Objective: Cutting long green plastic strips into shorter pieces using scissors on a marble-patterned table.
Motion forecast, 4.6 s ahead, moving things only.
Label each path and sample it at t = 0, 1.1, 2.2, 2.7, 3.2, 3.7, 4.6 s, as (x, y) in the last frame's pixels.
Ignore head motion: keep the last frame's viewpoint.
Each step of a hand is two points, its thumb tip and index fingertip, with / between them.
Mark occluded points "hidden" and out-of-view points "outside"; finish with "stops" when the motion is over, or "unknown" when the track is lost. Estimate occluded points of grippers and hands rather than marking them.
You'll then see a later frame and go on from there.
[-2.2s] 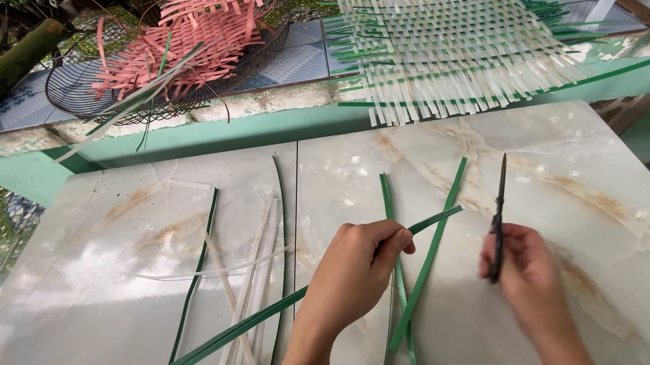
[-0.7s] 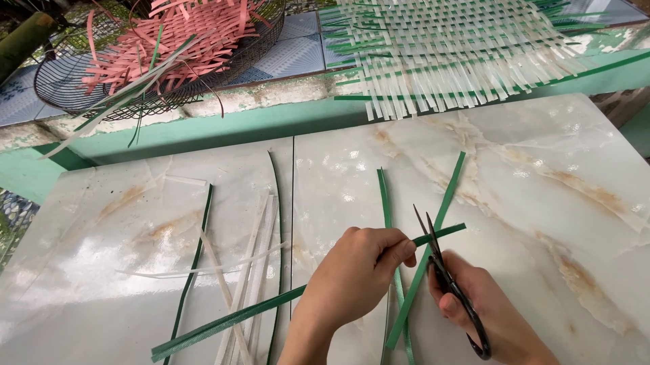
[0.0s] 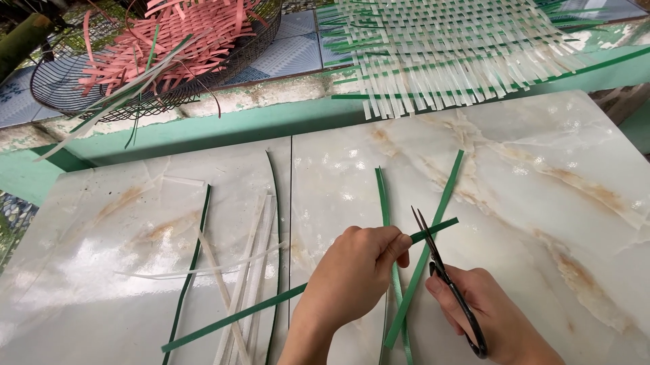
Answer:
black scissors: (439, 266) (438, 264) (439, 265) (448, 260) (516, 219) (507, 231) (503, 226)
green plastic strip: (301, 290) (303, 290) (301, 294) (297, 296) (288, 304) (285, 302) (275, 300)
green plastic strip: (301, 290) (303, 290) (301, 294) (297, 296) (288, 304) (285, 302) (275, 300)
left hand: (397, 239)/(397, 274) (401, 241)/(390, 272) (406, 246)/(396, 277) (401, 244)/(391, 275) (388, 244)/(389, 277) (379, 239)/(386, 257) (411, 266)/(404, 288)
right hand: (427, 278)/(452, 311) (423, 276)/(452, 312) (424, 276)/(442, 300) (434, 269)/(465, 303) (507, 245)/(518, 240) (512, 251)/(528, 243) (436, 270)/(420, 267)

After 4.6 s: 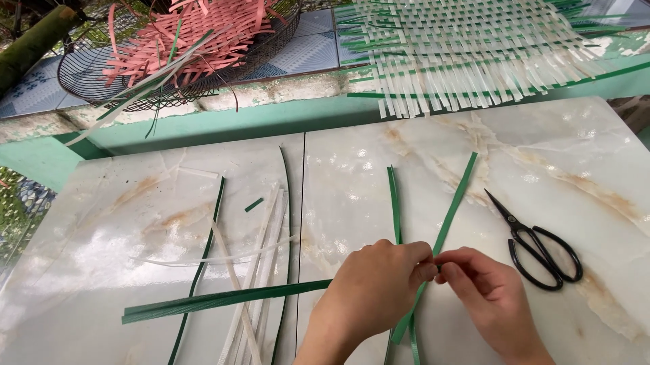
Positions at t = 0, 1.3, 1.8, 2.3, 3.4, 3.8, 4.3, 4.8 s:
green plastic strip: (289, 290) (466, 251) (456, 243) (448, 244) (358, 231) (375, 243) stops
green plastic strip: (289, 290) (468, 250) (451, 239) (449, 237) (476, 262) (471, 266) (460, 264) (461, 264)
left hand: (426, 263)/(418, 284) (449, 267)/(433, 285) (433, 273)/(427, 274) (437, 270)/(424, 276) (354, 237)/(357, 216) (382, 241)/(386, 234) (422, 266)/(406, 271) (433, 278)/(411, 283)
right hand: (449, 269)/(434, 265) (473, 253)/(456, 259) (453, 258)/(444, 261) (448, 260)/(444, 263) (477, 248)/(477, 233) (470, 252)/(469, 238) (462, 255)/(460, 244) (464, 257)/(459, 246)

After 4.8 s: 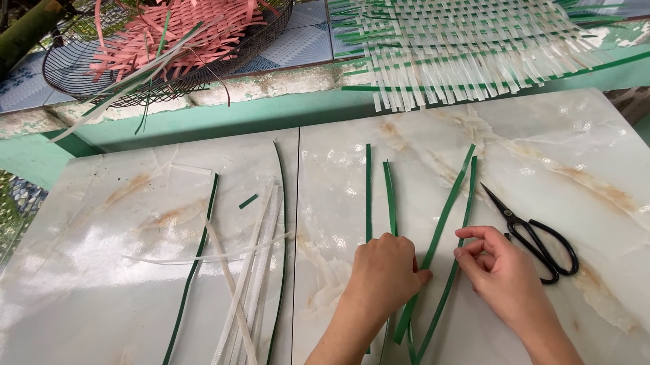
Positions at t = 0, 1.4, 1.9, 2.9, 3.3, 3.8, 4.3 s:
green plastic strip: (456, 260) (458, 229) (462, 228) (457, 233) (451, 234) stops
green plastic strip: (434, 243) (444, 229) (453, 228) (451, 233) stops
left hand: (428, 274)/(406, 279) (454, 276)/(449, 297) (459, 278)/(449, 302) (456, 286)/(445, 300) (450, 277)/(445, 298) stops
right hand: (459, 252)/(455, 241) (466, 239)/(472, 228) (469, 238)/(476, 227) (463, 236)/(467, 230) (460, 238)/(454, 232) stops

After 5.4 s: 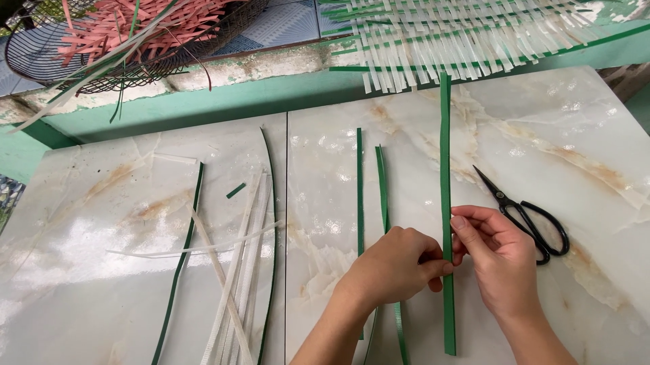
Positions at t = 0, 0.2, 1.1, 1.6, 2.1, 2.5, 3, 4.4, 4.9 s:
green plastic strip: (447, 217) (446, 217) (494, 192) (501, 190) (500, 189) (499, 189) (452, 218) (381, 234) (444, 218)
green plastic strip: (447, 217) (446, 217) (495, 192) (503, 189) (502, 188) (502, 188) (454, 217) (371, 236) (446, 216)
left hand: (448, 264)/(443, 281) (448, 265)/(443, 281) (474, 288)/(457, 305) (484, 309)/(458, 316) (480, 305)/(456, 317) (480, 308)/(458, 315) (424, 204)/(417, 189) (315, 152)/(339, 144) (323, 166)/(336, 158)
right hand: (456, 222)/(450, 215) (456, 220)/(450, 214) (482, 208)/(481, 217) (489, 206)/(486, 210) (487, 207)/(481, 210) (485, 207)/(481, 210) (446, 238)/(442, 239) (411, 283)/(417, 291) (449, 231)/(442, 225)

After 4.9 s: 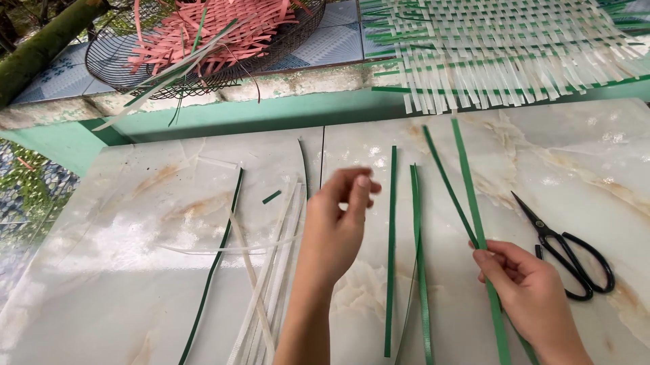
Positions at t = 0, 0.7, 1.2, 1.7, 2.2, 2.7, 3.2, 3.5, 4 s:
green plastic strip: (391, 247) (391, 247) (390, 214) (396, 224) (389, 236) stops
green plastic strip: (476, 243) (443, 266) (438, 271) stops
green plastic strip: (481, 241) (455, 263) (478, 252) (475, 261) (479, 253) stops
green plastic strip: (421, 266) (419, 259) (408, 269) (385, 273) (386, 269) (431, 244) (459, 225) (458, 228) (437, 230)
green plastic strip: (414, 269) (414, 269) (414, 269) (414, 269) (414, 269) (487, 261) (482, 236) (480, 232) (461, 236)
left hand: (362, 182)/(374, 175) (413, 263)/(398, 271) (405, 245)/(381, 243) (382, 233)/(383, 225) (389, 221)/(384, 228) (437, 203)/(430, 225) (456, 214)/(466, 223) (453, 213)/(458, 234) (429, 202)/(436, 221)
right hand: (481, 257)/(473, 250) (452, 279)/(447, 257) (474, 259)/(470, 247) (471, 267)/(474, 255) (452, 282)/(476, 298) (470, 268)/(466, 281) (465, 265)/(452, 274) (469, 268)/(455, 266) (446, 289)/(436, 290)

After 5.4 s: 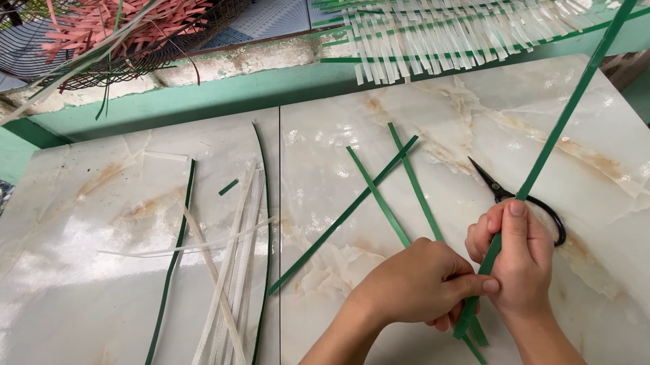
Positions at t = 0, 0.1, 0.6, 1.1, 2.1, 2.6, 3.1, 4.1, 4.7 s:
green plastic strip: (526, 189) (526, 188) (523, 187) (489, 181) (365, 166) (450, 205) (399, 239) (364, 249) (354, 253)
green plastic strip: (526, 189) (526, 188) (523, 187) (489, 181) (366, 166) (450, 205) (399, 239) (364, 249) (354, 253)
left hand: (494, 284)/(458, 318) (493, 288)/(469, 316) (494, 292)/(463, 315) (448, 222)/(441, 248) (367, 173)/(391, 207) (427, 224)/(419, 237) (437, 235)/(419, 252) (418, 236)/(402, 254) (415, 239)/(397, 255)
right hand: (516, 201)/(496, 234) (514, 200)/(495, 233) (513, 199)/(493, 232) (479, 216)/(464, 258) (416, 283)/(398, 314) (508, 229)/(455, 249) (489, 210)/(481, 246) (470, 224)/(454, 231) (463, 227)/(448, 227)

